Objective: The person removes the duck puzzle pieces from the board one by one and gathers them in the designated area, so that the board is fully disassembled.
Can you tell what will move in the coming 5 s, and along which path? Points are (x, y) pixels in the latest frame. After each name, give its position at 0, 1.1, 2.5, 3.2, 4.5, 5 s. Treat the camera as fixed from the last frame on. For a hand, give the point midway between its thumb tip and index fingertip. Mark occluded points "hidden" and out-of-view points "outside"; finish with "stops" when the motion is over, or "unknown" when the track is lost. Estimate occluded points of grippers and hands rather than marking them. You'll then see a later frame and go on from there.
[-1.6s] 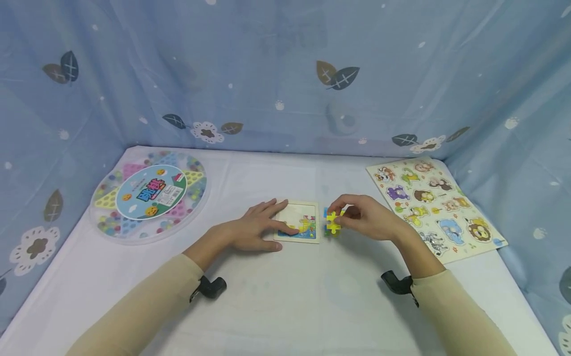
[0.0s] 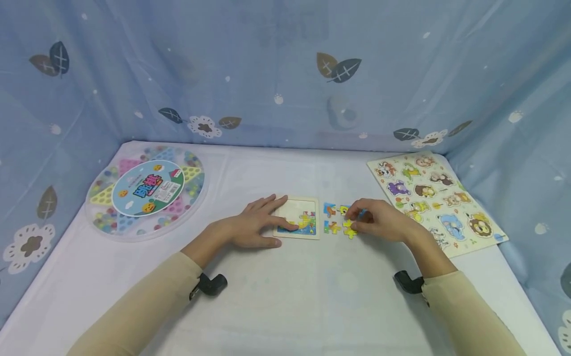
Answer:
yellow and pink edge puzzle piece: (309, 217) (309, 217) (307, 217) (308, 217) (317, 217) (332, 216)
right hand: (352, 224) (329, 212) (307, 218) (308, 216) (321, 215) (337, 216)

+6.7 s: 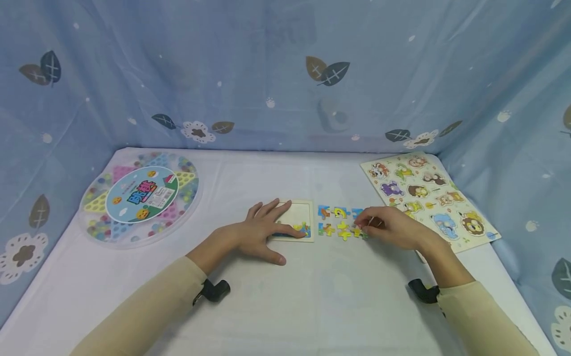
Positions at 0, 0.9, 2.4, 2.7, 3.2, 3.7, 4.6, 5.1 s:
right hand: (362, 228) (361, 230) (290, 219) (281, 224) (282, 226) (280, 227) (279, 224) (283, 222)

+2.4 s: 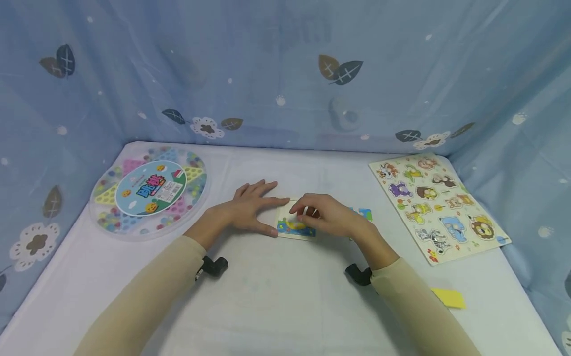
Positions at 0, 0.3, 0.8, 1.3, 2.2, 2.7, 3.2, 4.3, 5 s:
blue and green corner puzzle piece: (284, 226) (284, 226) (285, 226) (284, 226) (285, 226) (286, 225) (297, 225) (327, 236) (330, 243)
right hand: (297, 218) (288, 223) (289, 225) (287, 225) (286, 222) (290, 221) (300, 222) (330, 233) (333, 243)

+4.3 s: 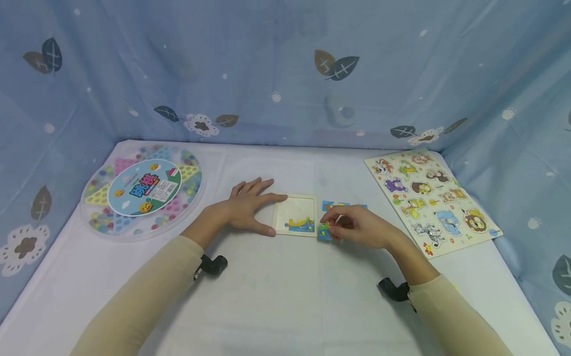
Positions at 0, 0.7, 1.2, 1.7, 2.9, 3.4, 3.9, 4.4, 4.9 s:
right hand: (328, 230) (331, 239) (331, 239) (331, 238) (302, 224) (294, 223) stops

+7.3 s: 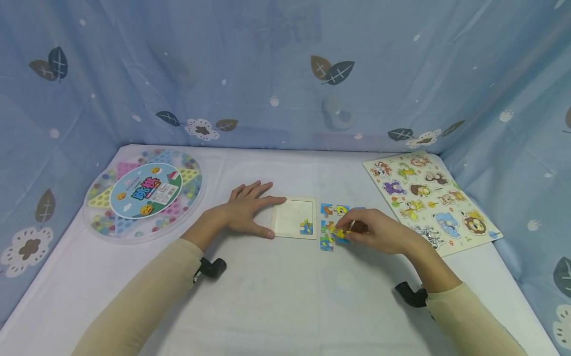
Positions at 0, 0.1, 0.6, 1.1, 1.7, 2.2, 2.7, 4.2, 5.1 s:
yellow and blue edge puzzle piece: (339, 233) (342, 236) (346, 244) stops
blue and yellow corner puzzle piece: (307, 228) (307, 228) (307, 228) (307, 228) (307, 228) (307, 228) (307, 228) (309, 227) (338, 228)
right hand: (345, 236) (347, 237) (348, 245) (347, 245) (344, 244) (328, 233) (316, 228) (310, 227) (342, 227)

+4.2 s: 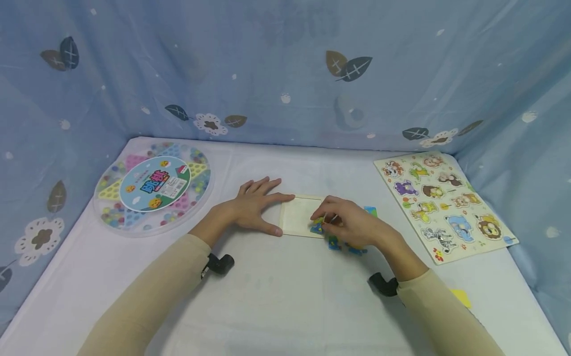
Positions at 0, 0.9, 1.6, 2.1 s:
blue and yellow corner puzzle piece: (318, 226) (348, 229) (369, 244) (378, 251)
right hand: (319, 226) (352, 228) (372, 242) (383, 249)

